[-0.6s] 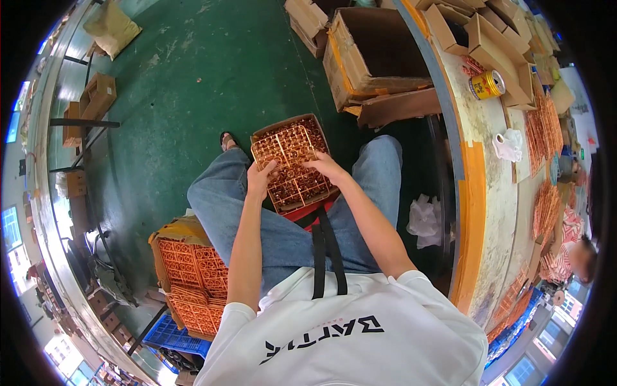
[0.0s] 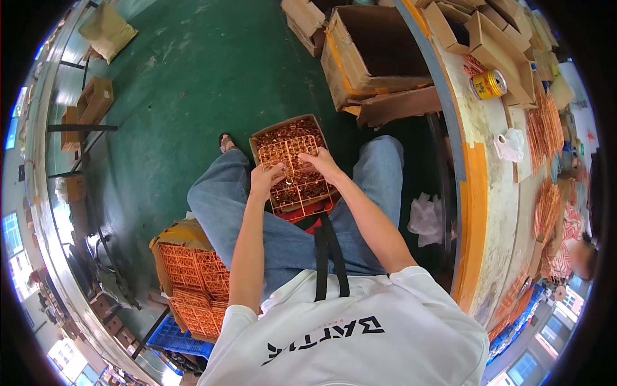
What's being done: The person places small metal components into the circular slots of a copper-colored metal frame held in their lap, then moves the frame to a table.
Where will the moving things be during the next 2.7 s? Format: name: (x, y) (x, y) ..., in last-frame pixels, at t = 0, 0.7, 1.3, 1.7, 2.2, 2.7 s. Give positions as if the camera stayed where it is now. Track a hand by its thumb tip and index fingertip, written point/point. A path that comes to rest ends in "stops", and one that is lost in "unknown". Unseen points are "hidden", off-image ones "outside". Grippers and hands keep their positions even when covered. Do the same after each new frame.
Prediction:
copper-colored grid frame, mostly empty: (294, 174) (301, 175) (516, 295) (530, 304) (530, 304) hidden
copper-colored frame with rings: hidden hidden (506, 348) (490, 336) (508, 337) (397, 235)
left hand: (280, 165)/(278, 163) (260, 149)/(265, 145) (472, 281)/(477, 277) (470, 271)/(472, 270) (477, 305)/(488, 288) (353, 224)/(353, 188)
right hand: (300, 157)/(307, 154) (301, 155)/(304, 149) (514, 303)/(517, 294) (486, 326)/(493, 331) (494, 341)/(499, 342) (408, 228)/(441, 199)

